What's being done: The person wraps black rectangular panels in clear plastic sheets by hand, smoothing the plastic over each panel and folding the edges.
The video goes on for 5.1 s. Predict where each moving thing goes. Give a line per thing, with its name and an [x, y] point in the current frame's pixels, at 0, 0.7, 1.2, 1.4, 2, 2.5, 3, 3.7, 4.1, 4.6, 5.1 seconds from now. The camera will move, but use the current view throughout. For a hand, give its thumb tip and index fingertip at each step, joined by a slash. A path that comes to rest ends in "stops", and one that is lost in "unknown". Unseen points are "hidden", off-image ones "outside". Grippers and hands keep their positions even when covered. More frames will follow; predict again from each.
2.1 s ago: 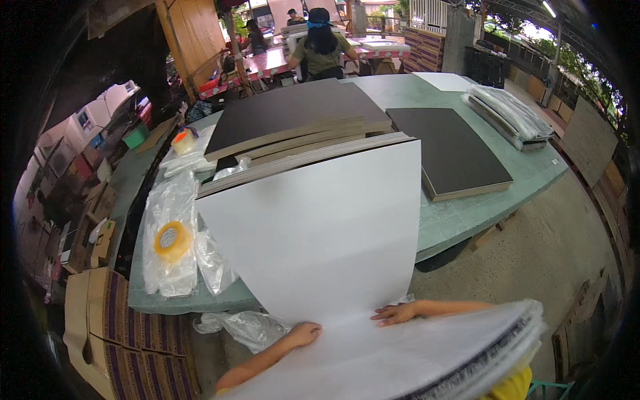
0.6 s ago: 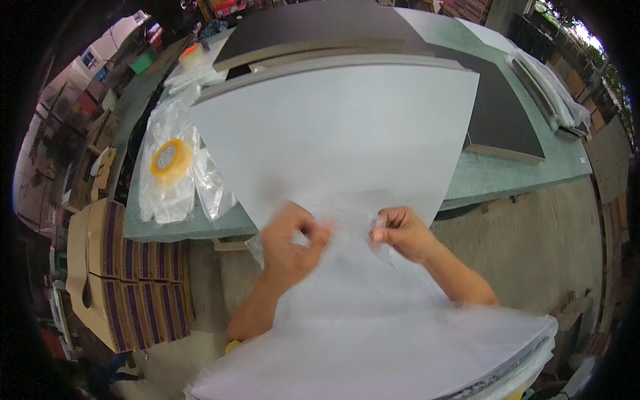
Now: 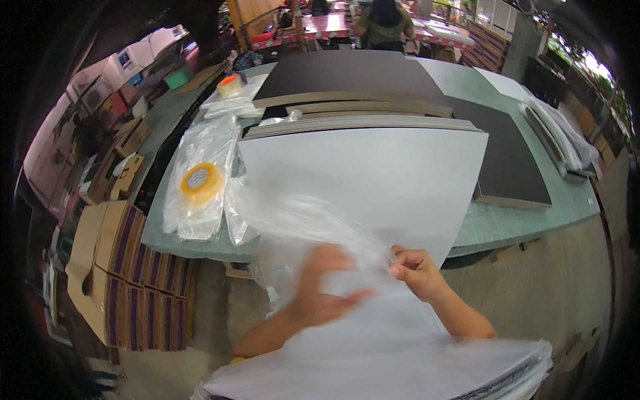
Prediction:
clear plastic bag: [305, 230] [370, 288] [402, 285] [379, 308] [377, 273] [355, 241] [376, 227] [365, 237] [331, 201] [373, 160] [365, 267]
black and white panel: [365, 190] [365, 190] [365, 190] [365, 190] [365, 190] [365, 190] [365, 190] [365, 190] [365, 190] [370, 219] [365, 270]
left hand: [366, 288]/[351, 269] [398, 276]/[382, 274] [387, 292]/[389, 289] [377, 291]/[378, 304] [306, 256]/[307, 251] [256, 241]/[255, 226] [272, 285]/[275, 276] [245, 243]/[247, 231] [202, 181]/[197, 172] [220, 173]/[234, 150] [281, 289]/[282, 283]
right hand: [393, 272]/[392, 273] [408, 279]/[412, 284] [434, 269]/[416, 273] [403, 329]/[393, 324] [473, 322]/[470, 312] [476, 304]/[462, 302] [483, 200]/[480, 176] [531, 228]/[523, 209] [499, 198]/[478, 165] [514, 166]/[505, 144] [433, 287]/[430, 279]

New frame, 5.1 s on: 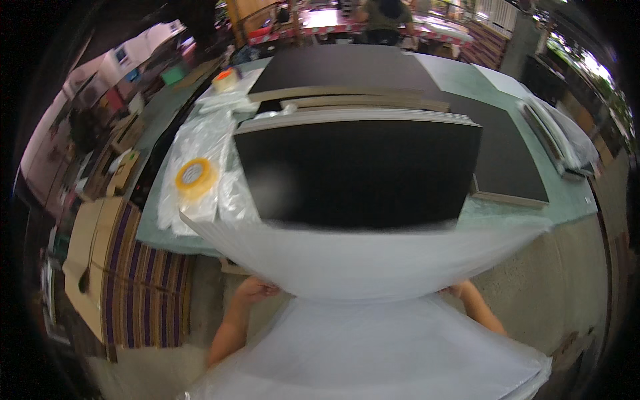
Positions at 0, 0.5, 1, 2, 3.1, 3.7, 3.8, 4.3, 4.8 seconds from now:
clear plastic bag: [360, 262] [371, 338] [364, 339] [369, 369] stops
clear plastic bag: hidden hidden hidden [249, 170] [253, 139] [350, 259] [342, 257] [383, 260] [374, 274]
black and white panel: [360, 265] [371, 338] [364, 339] [369, 369] stops
left hand: [276, 284]/[277, 278] [274, 277]/[275, 273] [324, 315]/[328, 307] [246, 174]/[246, 177] [308, 240]/[299, 241] [256, 245]/[252, 238] [233, 224]/[222, 206] [354, 251]/[351, 263] [329, 256]/[332, 245]
right hand: [429, 282]/[427, 274] [447, 268]/[443, 268] [406, 324]/[394, 316] [402, 297]/[401, 292] [404, 300]/[403, 295] [437, 246]/[430, 232] [434, 247]/[431, 234] [468, 220]/[427, 206] [410, 256]/[410, 251]

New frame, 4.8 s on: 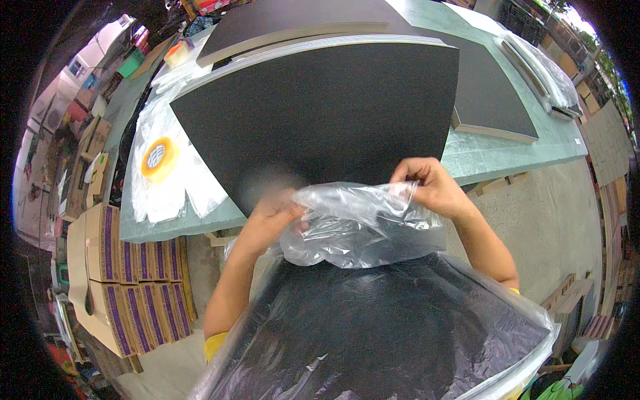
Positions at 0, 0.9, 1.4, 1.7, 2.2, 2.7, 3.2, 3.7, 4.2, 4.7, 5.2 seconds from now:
clear plastic bag: [355, 225] [333, 221] [323, 195] [335, 204] [331, 196] [359, 217] [383, 249] [358, 271] [370, 258] [402, 192] [413, 206]
left hand: [301, 212]/[303, 199] [354, 268]/[361, 254] [368, 225]/[356, 227] [241, 189]/[240, 205] [235, 207]/[240, 213] [358, 257]/[356, 240] [337, 259]/[349, 252] [283, 189]/[298, 188] [303, 268]/[321, 261] [291, 266]/[298, 251] [298, 307]/[295, 293]
right hand: [392, 200]/[392, 194] [370, 207]/[374, 218] [360, 197]/[366, 209] [410, 175]/[407, 189] [460, 134]/[457, 163] [388, 234]/[377, 206] [444, 274]/[409, 270] [393, 265]/[390, 270] [424, 318]/[407, 300] [444, 188]/[430, 164] [477, 135]/[470, 126]

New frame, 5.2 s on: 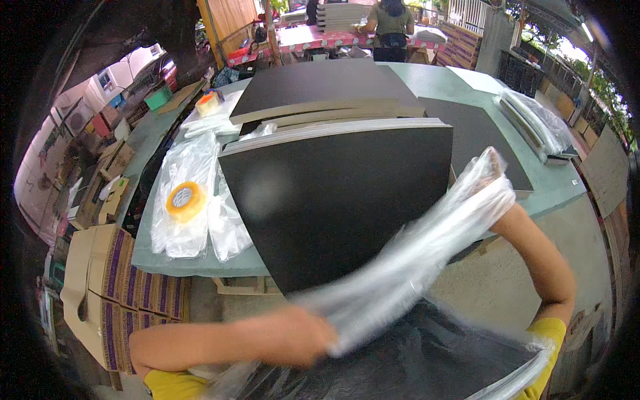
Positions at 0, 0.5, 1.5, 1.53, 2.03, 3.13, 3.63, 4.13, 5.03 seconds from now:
clear plastic bag: [410, 260] [351, 235] [375, 241] [351, 223] [330, 179] [356, 344] [361, 347] [364, 356] [362, 368]
black and white panel: [338, 200] [338, 200] [338, 200] [338, 200] [331, 227] [356, 344] [361, 347] [364, 356] [362, 368]
left hand: [309, 340]/[307, 329] [240, 257]/[247, 245] [247, 299]/[248, 294] [229, 264]/[227, 261] [216, 190]/[224, 149] [278, 305]/[281, 307] [252, 310]/[258, 301] [317, 317]/[316, 310] [154, 173]/[163, 179]
right hand: [465, 199]/[460, 192] [443, 234]/[433, 218] [497, 166]/[496, 148] [492, 175]/[491, 154] [473, 158]/[447, 123] [418, 292]/[421, 290] [469, 283]/[458, 287] [391, 312]/[382, 306] [393, 305]/[388, 298]

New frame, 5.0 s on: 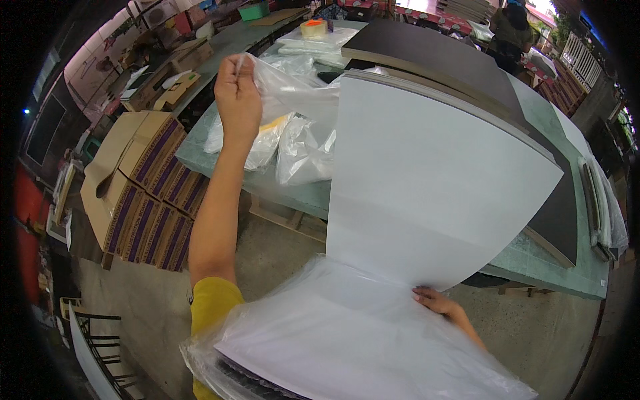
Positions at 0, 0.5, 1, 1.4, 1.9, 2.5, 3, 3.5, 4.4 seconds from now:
clear plastic bag: [295, 90] [331, 221] [409, 267] [378, 238] [412, 248] [417, 242] [390, 227] [421, 225] [456, 290]
left hand: [251, 61]/[259, 72] [420, 347]/[429, 343] [418, 222]/[413, 228] [279, 129]/[258, 105] [422, 238]/[427, 210] [416, 224]/[431, 199] [436, 257]/[425, 252] [328, 191]/[326, 194] [424, 264]/[420, 269]
right hand: [417, 300]/[414, 291] [411, 355]/[388, 318] [447, 307]/[446, 285] [467, 273]/[468, 261] [445, 283]/[442, 273] [441, 267]/[446, 266] [446, 238]/[444, 250] [512, 236]/[507, 242] [497, 265]/[467, 269]

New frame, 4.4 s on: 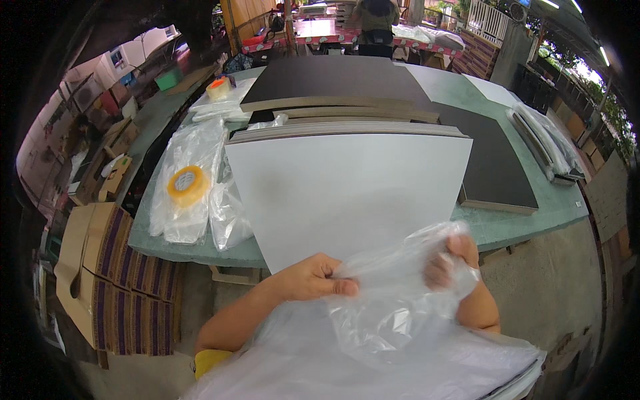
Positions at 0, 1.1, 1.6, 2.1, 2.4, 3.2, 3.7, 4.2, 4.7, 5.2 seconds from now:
clear plastic bag: [395, 295] [332, 274] [345, 224] [309, 253] [438, 265] [361, 169] [351, 259] [385, 344] [399, 357] [383, 346]
black and white panel: [350, 200] [350, 200] [350, 200] [350, 200] [350, 200] [353, 226] [350, 259] [385, 344] [399, 357] [383, 346]
left hand: [354, 283]/[356, 287] [258, 237]/[249, 221] [224, 221]/[229, 196] [211, 182]/[214, 169] [296, 350]/[296, 330] [213, 169]/[220, 149] [263, 288]/[263, 279] [272, 291]/[269, 285] [289, 347]/[304, 338] [265, 288]/[268, 284]
right hand: [424, 260]/[399, 273] [445, 356]/[451, 349] [468, 258]/[463, 236] [446, 345]/[447, 331] [545, 146]/[550, 124] [512, 187]/[507, 170] [413, 283]/[411, 271] [432, 280]/[433, 275] [375, 333]/[357, 333] [368, 309]/[360, 307]

